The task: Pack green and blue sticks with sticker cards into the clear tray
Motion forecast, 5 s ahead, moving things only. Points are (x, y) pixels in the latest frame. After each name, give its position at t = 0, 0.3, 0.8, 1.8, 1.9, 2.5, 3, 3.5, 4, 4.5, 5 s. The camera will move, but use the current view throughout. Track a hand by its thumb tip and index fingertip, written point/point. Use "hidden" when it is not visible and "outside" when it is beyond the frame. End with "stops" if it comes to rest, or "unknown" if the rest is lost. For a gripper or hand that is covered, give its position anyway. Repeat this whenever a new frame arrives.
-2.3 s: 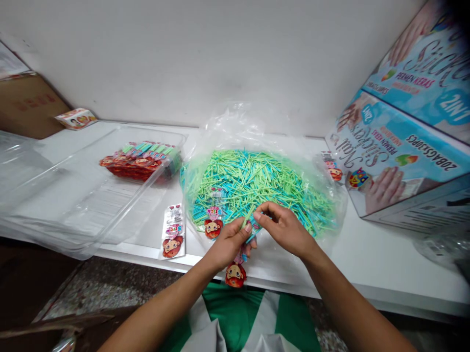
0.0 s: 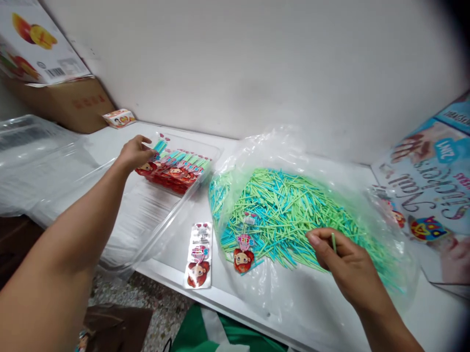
clear packet with red-haired cartoon girl: (245, 243) (245, 243) (245, 243) (245, 243) (245, 243) (258, 257) (261, 270) (259, 275) (261, 273) stops
small bunch of green and blue sticks: hidden hidden hidden hidden hidden hidden hidden (329, 255) (329, 264) (317, 275) (328, 270)
single green stick: (333, 242) (327, 235) (316, 241) (306, 263) (277, 251) hidden hidden hidden hidden hidden hidden
right hand: (310, 238)/(309, 241) (307, 232)/(304, 234) (304, 242)/(295, 240) (286, 259)/(282, 262) (265, 249)/(267, 255) (277, 256)/(279, 269) (316, 266)/(307, 253) (321, 262)/(325, 265) (325, 268)/(316, 261) (313, 275)/(304, 263) (324, 270)/(315, 261)

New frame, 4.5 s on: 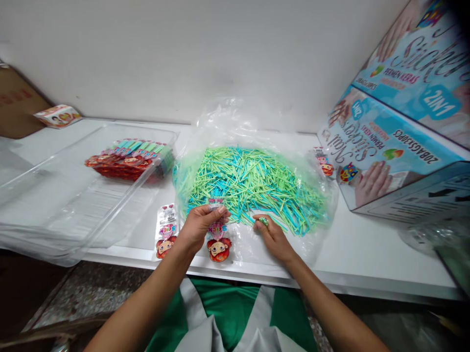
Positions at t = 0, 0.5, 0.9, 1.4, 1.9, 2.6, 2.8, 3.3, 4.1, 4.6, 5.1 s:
clear packet with red-haired cartoon girl: (218, 232) (219, 231) (221, 232) (228, 232) (237, 228) (230, 246) (228, 253) (233, 255) stops
small bunch of green and blue sticks: (263, 222) (271, 215) (269, 217) (256, 212) (248, 220) (249, 226) (251, 226) (246, 216) (245, 218) stops
left hand: (227, 209)/(227, 212) (227, 209)/(227, 212) (231, 213)/(232, 215) (246, 223)/(244, 226) (243, 226)/(240, 227) (251, 233)/(252, 235) (255, 232)/(252, 245) (251, 223)/(254, 232) (249, 223)/(254, 231) stops
right hand: (259, 222)/(254, 216) (267, 216)/(262, 212) (265, 216)/(261, 218) (257, 220)/(251, 212) (254, 234)/(243, 214) (257, 239)/(235, 207) (247, 220)/(234, 205) (248, 192)/(241, 191) (252, 218)/(253, 221) (251, 211)/(247, 214) (253, 215)/(249, 208)

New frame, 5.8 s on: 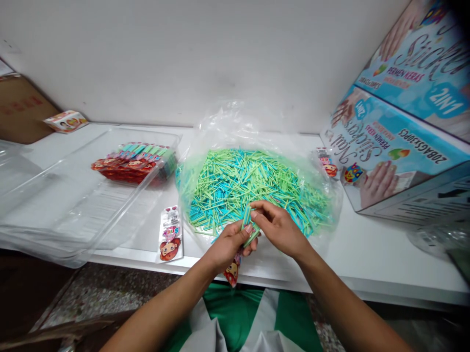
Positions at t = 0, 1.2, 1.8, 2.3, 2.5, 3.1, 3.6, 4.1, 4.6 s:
clear packet with red-haired cartoon girl: (236, 258) (236, 260) (236, 250) (240, 244) (239, 242) (233, 217) (225, 215) (143, 172) (101, 151)
small bunch of green and blue sticks: (250, 223) (253, 227) (253, 222) (252, 218) (247, 217) (234, 215) (223, 210) (145, 159) (105, 143)
single blue stick: hidden hidden hidden (252, 206) (288, 189) (271, 207) (255, 193) (234, 178) (251, 182)
left hand: (254, 226)/(255, 236) (255, 230)/(259, 241) (255, 226)/(255, 238) (252, 226)/(252, 231) (246, 221)/(249, 225) (237, 230)/(234, 198) (223, 217)/(223, 216) (133, 162)/(137, 158) (98, 144)/(94, 141)
right hand: (253, 214)/(248, 209) (255, 212)/(250, 212) (256, 211)/(252, 214) (267, 195)/(263, 197) (289, 186)/(283, 188) (249, 209)/(246, 212) (235, 198)/(235, 200) (215, 180)/(217, 182) (236, 184)/(239, 186)

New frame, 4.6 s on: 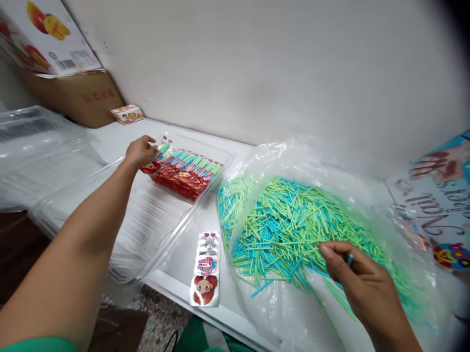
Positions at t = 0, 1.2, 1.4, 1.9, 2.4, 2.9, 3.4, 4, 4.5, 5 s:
clear packet with red-haired cartoon girl: (206, 269) (206, 269) (206, 269) (207, 270) (238, 314) (257, 271) (257, 265) (241, 255) (278, 282) (331, 303)
clear packet with red-haired cartoon girl: hidden hidden hidden hidden (245, 315) (282, 277) (286, 278) (337, 287) outside outside
single blue stick: (350, 259) (359, 291) (361, 297) (385, 322) hidden hidden hidden hidden hidden hidden
left hand: (157, 149)/(154, 144) (210, 258)/(207, 246) (218, 257)/(203, 246) (207, 250)/(199, 239) (253, 281)/(240, 269) (274, 248)/(261, 243) (276, 240)/(257, 228) (259, 225)/(248, 227) (301, 248)/(289, 255) (364, 275)/(355, 281)
right hand: (322, 252)/(320, 251) (326, 274)/(313, 263) (343, 300)/(329, 285) (367, 321)/(349, 308) (333, 304)/(334, 308) (334, 289)/(337, 289) (297, 276)/(298, 270) (343, 278)/(339, 272) (373, 272)/(368, 273) (331, 299)/(331, 309)

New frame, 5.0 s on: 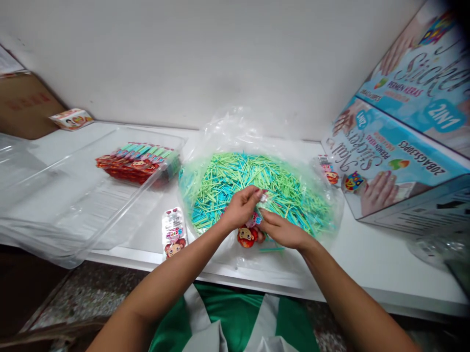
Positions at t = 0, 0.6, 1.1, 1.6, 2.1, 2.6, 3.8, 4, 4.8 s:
clear packet with red-haired cartoon girl: (252, 221) (214, 215) (223, 241) (227, 247) (234, 230) hidden (225, 265) (229, 263) (234, 265)
small bunch of green and blue sticks: (260, 213) (247, 235) (255, 216) (243, 218) (244, 225) (248, 236) (248, 219) (244, 216) (247, 222)
left hand: (266, 194)/(266, 202) (214, 191)/(213, 192) (238, 220)/(238, 220) (247, 231)/(248, 231) (242, 230)/(240, 238) (246, 242)/(246, 240) (250, 225)/(245, 237) stops
right hand: (255, 220)/(257, 227) (243, 238)/(240, 241) (253, 224)/(253, 225) (248, 228)/(250, 231) (249, 238)/(237, 224) (263, 240)/(238, 215) (258, 195)/(257, 186) (251, 208)/(248, 213) (251, 214)/(251, 218)

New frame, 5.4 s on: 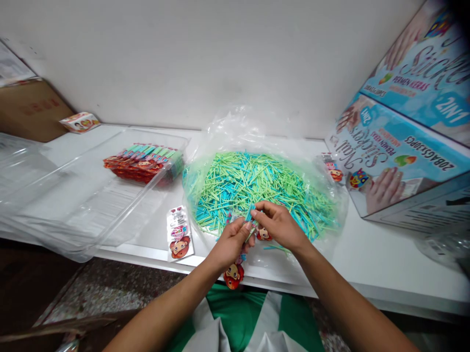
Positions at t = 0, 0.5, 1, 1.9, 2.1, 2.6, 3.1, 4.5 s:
clear packet with red-haired cartoon girl: (237, 261) (238, 262) (237, 263) (241, 258) (243, 258) (249, 258) (247, 256) (226, 215)
small bunch of green and blue sticks: (250, 219) (251, 221) (252, 222) (248, 218) (245, 225) (255, 239) (253, 239) (228, 207)
single green stick: hidden hidden hidden hidden hidden (266, 213) (255, 223) hidden
left hand: (253, 222)/(253, 235) (253, 222)/(254, 233) (254, 224)/(255, 236) (253, 220)/(251, 228) (252, 220)/(250, 226) (265, 230)/(263, 234) (264, 234)/(263, 237) (224, 218)/(221, 196)
right hand: (252, 212)/(251, 213) (254, 211)/(254, 218) (255, 209)/(252, 210) (270, 245)/(263, 242) (271, 237)/(265, 237) (274, 197)/(272, 195) (260, 212)/(258, 210) (240, 205)/(234, 206)

